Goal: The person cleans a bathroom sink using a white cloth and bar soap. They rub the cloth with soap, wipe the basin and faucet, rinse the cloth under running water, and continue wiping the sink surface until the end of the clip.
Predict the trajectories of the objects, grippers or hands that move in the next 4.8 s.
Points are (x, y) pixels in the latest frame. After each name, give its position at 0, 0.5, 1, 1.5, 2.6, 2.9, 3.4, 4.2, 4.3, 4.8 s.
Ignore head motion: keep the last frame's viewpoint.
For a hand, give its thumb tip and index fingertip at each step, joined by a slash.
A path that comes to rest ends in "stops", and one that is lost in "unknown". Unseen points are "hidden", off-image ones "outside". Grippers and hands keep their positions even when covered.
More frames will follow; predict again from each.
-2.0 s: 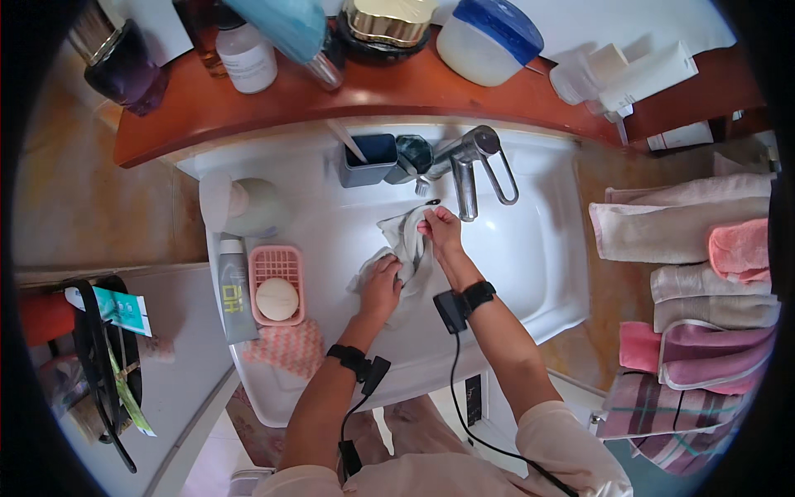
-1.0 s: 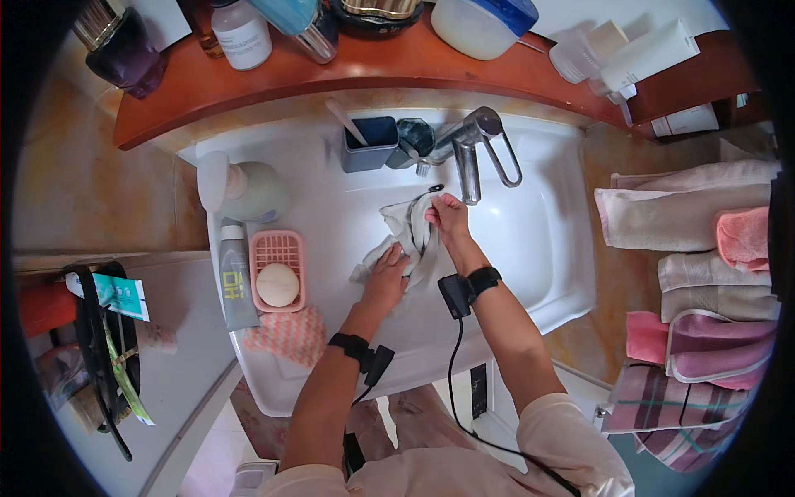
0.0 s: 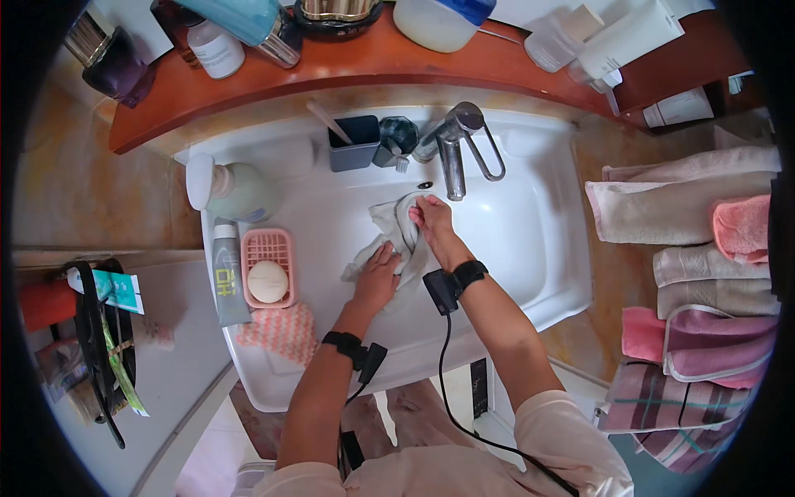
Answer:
right hand: (415, 195)/(420, 199) (420, 195)/(424, 197) (419, 195)/(422, 197) (415, 195)/(418, 195) (425, 178)/(425, 178) (423, 186)/(419, 172) (423, 188)/(418, 166) (413, 194)/(414, 161) (420, 203)/(415, 171) (421, 203)/(414, 168)

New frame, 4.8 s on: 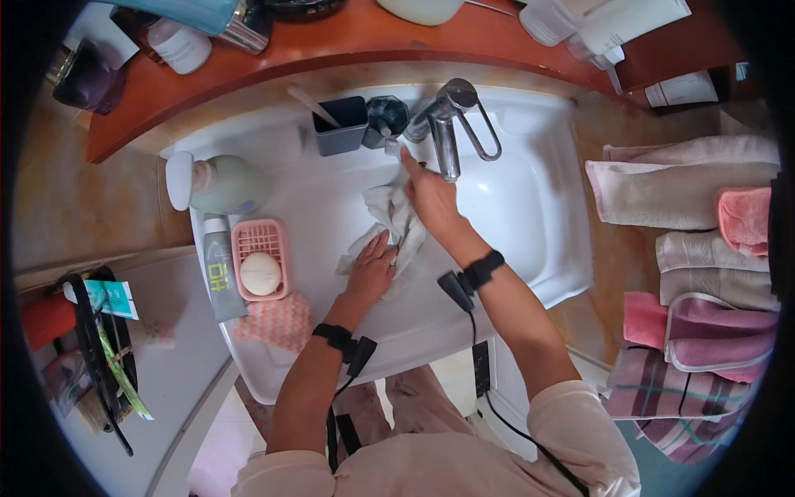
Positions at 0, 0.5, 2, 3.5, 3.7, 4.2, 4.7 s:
white cloth: (390, 221) (395, 227) (426, 229) (394, 214) (400, 211) (394, 214) (395, 254)
left hand: (392, 269)/(395, 251) (393, 269)/(396, 251) (388, 265)/(394, 250) (370, 238)/(364, 226) (365, 246)/(356, 233) (360, 254)/(352, 239) (397, 289)/(398, 260)
right hand: (415, 184)/(407, 149) (419, 186)/(420, 178) (484, 178)/(482, 148) (415, 209)/(415, 190) (420, 198)/(427, 182) (432, 204)/(435, 185) (424, 306)/(421, 292)

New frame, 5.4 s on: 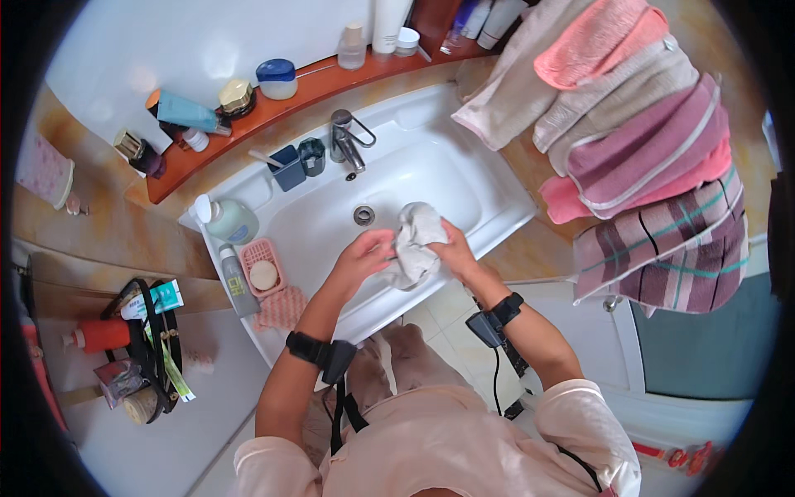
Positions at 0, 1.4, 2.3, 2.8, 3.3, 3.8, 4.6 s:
white cloth: (416, 244) (416, 266) (421, 261) (421, 239) (400, 248) (369, 252) (337, 252)
left hand: (382, 246)/(388, 238) (371, 309)/(361, 289) (371, 313)/(372, 290) (366, 292)/(366, 286) (390, 245)/(387, 237) (378, 282)/(393, 270) (351, 265)/(351, 253)
right hand: (425, 241)/(426, 217) (413, 294)/(410, 267) (422, 284)/(417, 259) (425, 238)/(422, 221) (403, 245)/(398, 231) (444, 256)/(445, 249) (448, 250)/(449, 246)

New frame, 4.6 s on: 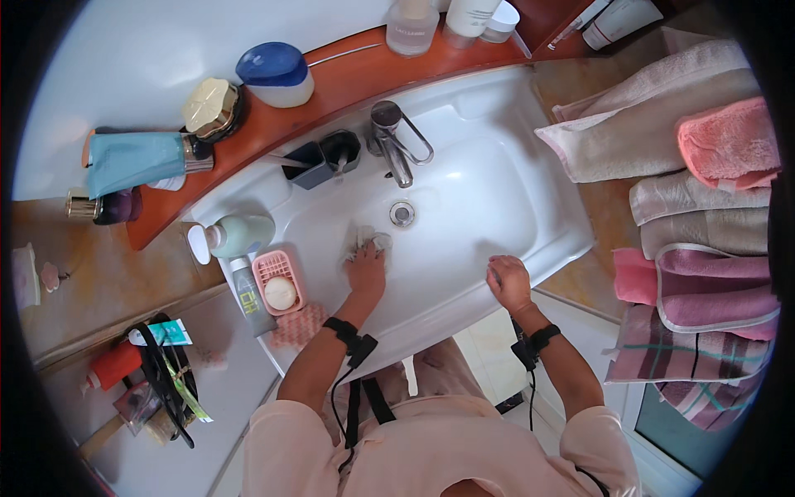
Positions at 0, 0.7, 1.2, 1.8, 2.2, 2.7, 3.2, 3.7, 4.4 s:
white cloth: (366, 246) (365, 231) (364, 227) (377, 238) (397, 222) (423, 235) (444, 220) (447, 248) (455, 247)
left hand: (381, 263)/(382, 248) (383, 245)/(381, 224) (386, 241)/(388, 222) (398, 234)/(395, 229) (418, 222)/(411, 217) (414, 215)/(405, 213) (440, 235)/(438, 230) (425, 242)/(430, 245) (441, 247)/(444, 237)
right hand: (492, 272)/(494, 267) (493, 270)/(495, 265) (494, 270)/(495, 266) (493, 271)/(495, 267) (494, 271)/(495, 267) (438, 236)/(439, 223) (463, 220)/(461, 220) (461, 231)/(462, 213) (460, 240)/(461, 224)

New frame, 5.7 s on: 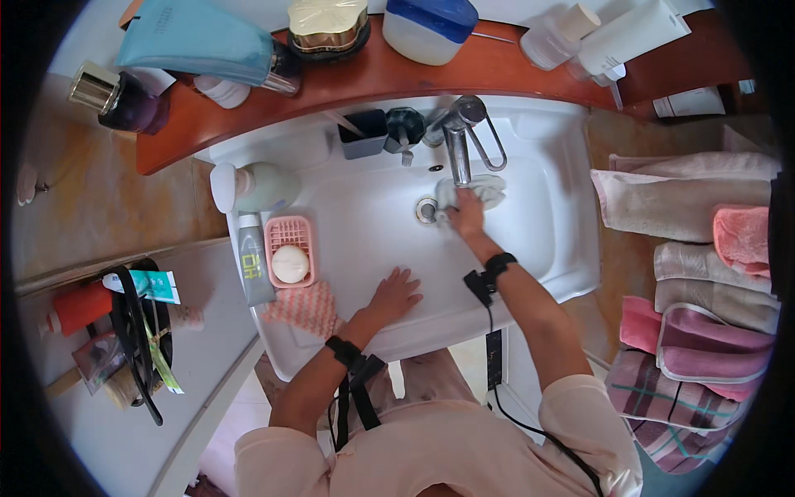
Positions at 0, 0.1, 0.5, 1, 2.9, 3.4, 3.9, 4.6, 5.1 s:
white cloth: (468, 198) (427, 203) (405, 255) (439, 265) (469, 262) (457, 256) (449, 260) (450, 234) (436, 257)
left hand: (418, 301)/(417, 284) (421, 303)/(419, 286) (383, 314)/(380, 306) (368, 306)/(367, 291) (413, 250)/(406, 224) (445, 260)/(449, 245) (446, 264)/(444, 243) (355, 225)/(340, 204) (364, 293)/(349, 251)
right hand: (447, 211)/(452, 191) (418, 217)/(416, 198) (429, 288)/(413, 279) (417, 306)/(418, 298) (515, 271)/(503, 249) (490, 255)/(501, 232) (479, 234)/(469, 239) (554, 235)/(554, 232) (524, 276)/(521, 273)

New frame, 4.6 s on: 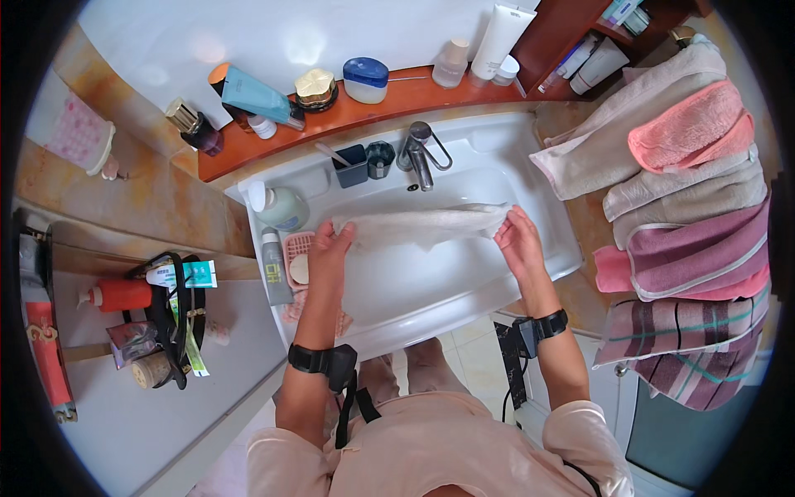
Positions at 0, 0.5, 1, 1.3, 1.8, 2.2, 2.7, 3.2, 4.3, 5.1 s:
white cloth: (422, 225) (421, 254) (403, 241) (407, 243) (456, 248) (492, 256) (510, 265) (488, 273) (409, 295) (502, 266)
pink zigzag-patterned cloth: (302, 313) (302, 313) (302, 313) (302, 313) (302, 313) (302, 313) (302, 313) (302, 313) (294, 297) (298, 296)
left hand: (350, 226)/(339, 216) (366, 292)/(351, 261) (391, 280)/(378, 248) (385, 269)/(382, 248) (452, 275)/(455, 260) (381, 274)/(381, 262) (366, 277)/(367, 268) (360, 275)/(360, 268) (312, 318)/(312, 317) (317, 315)/(317, 306)
right hand: (509, 213)/(509, 211) (500, 260)/(497, 258) (457, 244)/(456, 236) (433, 258)/(435, 251) (464, 240)/(462, 225) (501, 277)/(490, 268) (518, 286)/(510, 279) (487, 295)/(484, 288) (431, 316)/(423, 309) (503, 288)/(500, 278)

